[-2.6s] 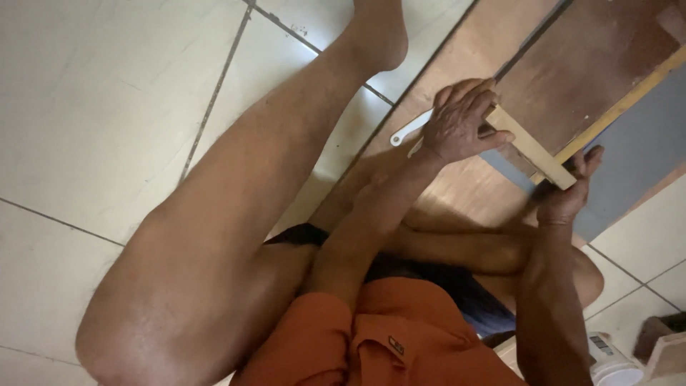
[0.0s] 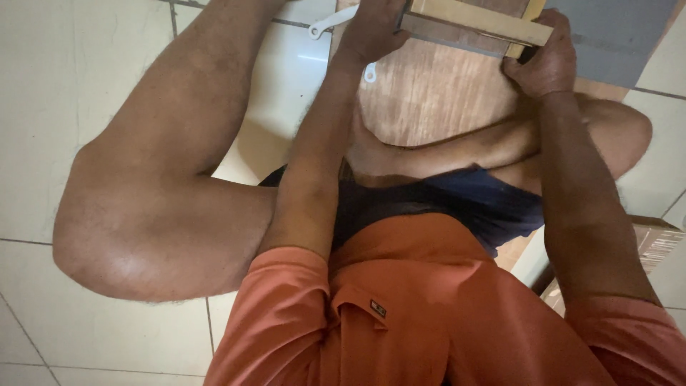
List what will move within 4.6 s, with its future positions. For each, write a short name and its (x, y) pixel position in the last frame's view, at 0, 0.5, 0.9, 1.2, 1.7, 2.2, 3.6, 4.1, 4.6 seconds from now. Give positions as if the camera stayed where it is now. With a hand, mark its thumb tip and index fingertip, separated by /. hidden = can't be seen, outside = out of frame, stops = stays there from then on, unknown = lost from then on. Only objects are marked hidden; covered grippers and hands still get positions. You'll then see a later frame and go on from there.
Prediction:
wooden drawer-like frame: (480, 9) (481, 12) (486, 3) outside outside outside (473, 13) (458, 35) (465, 23)
white utility knife: (334, 20) (334, 20) (334, 20) (334, 20) (334, 20) (334, 20) (334, 20) (334, 20) (373, 20)
white utility knife: (371, 72) (371, 72) (371, 72) (371, 72) (371, 72) (371, 72) (371, 72) (371, 72) (376, 22)
right hand: (509, 54)/(539, 16) (508, 53)/(535, 19) (511, 52)/(534, 25) (514, 56)/(540, 25) (516, 60)/(552, 23) (514, 63)/(545, 25) (506, 67)/(529, 30) (501, 71)/(518, 54) (516, 61)/(524, 38)

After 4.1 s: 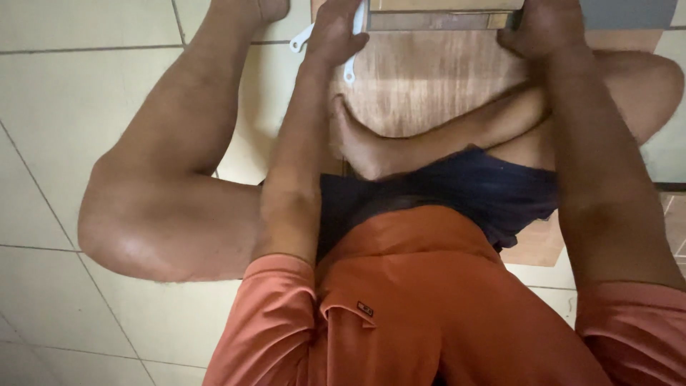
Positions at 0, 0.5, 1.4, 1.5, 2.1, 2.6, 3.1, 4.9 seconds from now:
wooden drawer-like frame: (439, 6) outside outside stops
white utility knife: (303, 38) (338, 11) (307, 23) (309, 25) (315, 32) outside hidden (378, 3)
white utility knife: (353, 54) (345, 13) (310, 27) stops
left hand: (370, 33)/outside (337, 30)/(335, 6) (319, 40)/(309, 24) (321, 46)/(312, 33) (317, 55)/(316, 43) (342, 0)/outside outside (375, 28)/(372, 26)
right hand: (496, 33)/(512, 10) (508, 17)/outside outside outside outside outside outside unknown

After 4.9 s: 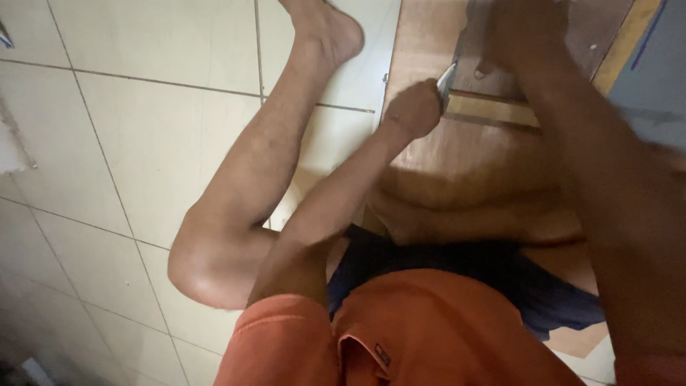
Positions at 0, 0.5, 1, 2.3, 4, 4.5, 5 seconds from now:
white utility knife: (445, 81) (424, 129) hidden hidden (433, 123) (422, 149) (422, 149)
left hand: (437, 97)/(433, 93) (416, 135)/(413, 130) outside outside (429, 143)/(425, 142) (415, 131)/(402, 130) (386, 114)/(381, 111)

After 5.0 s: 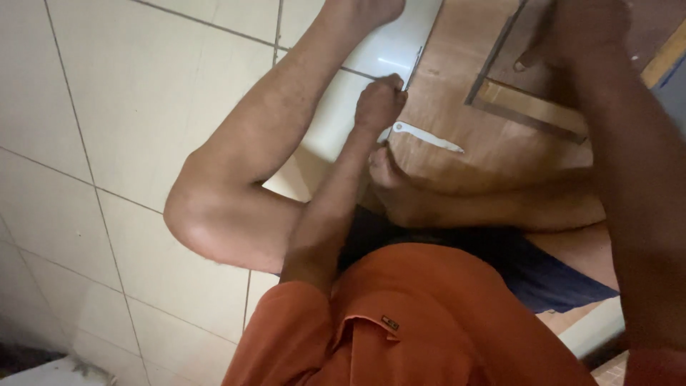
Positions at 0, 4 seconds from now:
left hand: (402, 93)/(397, 89) outside

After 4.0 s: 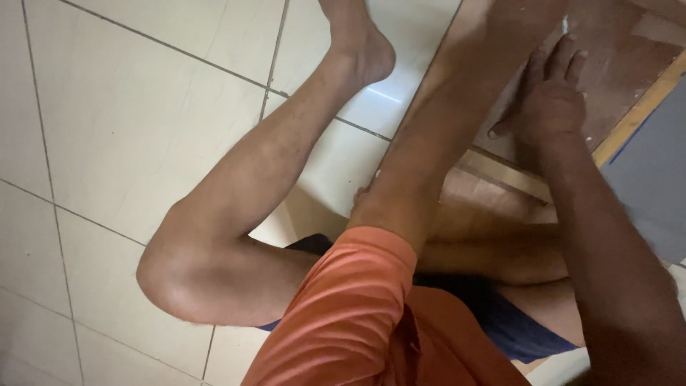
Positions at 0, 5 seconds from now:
left hand: (365, 8)/outside (465, 132)/(455, 135)
right hand: (495, 137)/(543, 45) (507, 131)/(536, 91)

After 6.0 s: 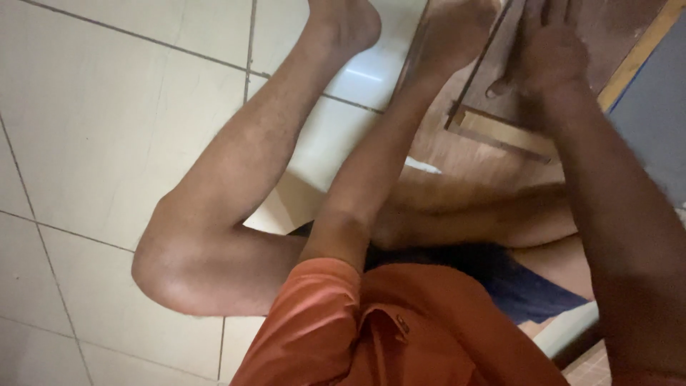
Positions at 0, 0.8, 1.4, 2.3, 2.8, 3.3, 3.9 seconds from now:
white utility knife: hidden outside (439, 10) (361, 68) (368, 86) (393, 108) outside
left hand: (495, 6)/(493, 7) outside outside (368, 84)/(358, 78) (378, 100)/(365, 97) (400, 124)/(387, 124) (500, 15)/(478, 8)
right hand: (493, 97)/outside (492, 97)/outside (492, 96)/outside (603, 89)/(610, 83) (655, 173)/(674, 151) (680, 217)/outside (638, 178)/(642, 163)

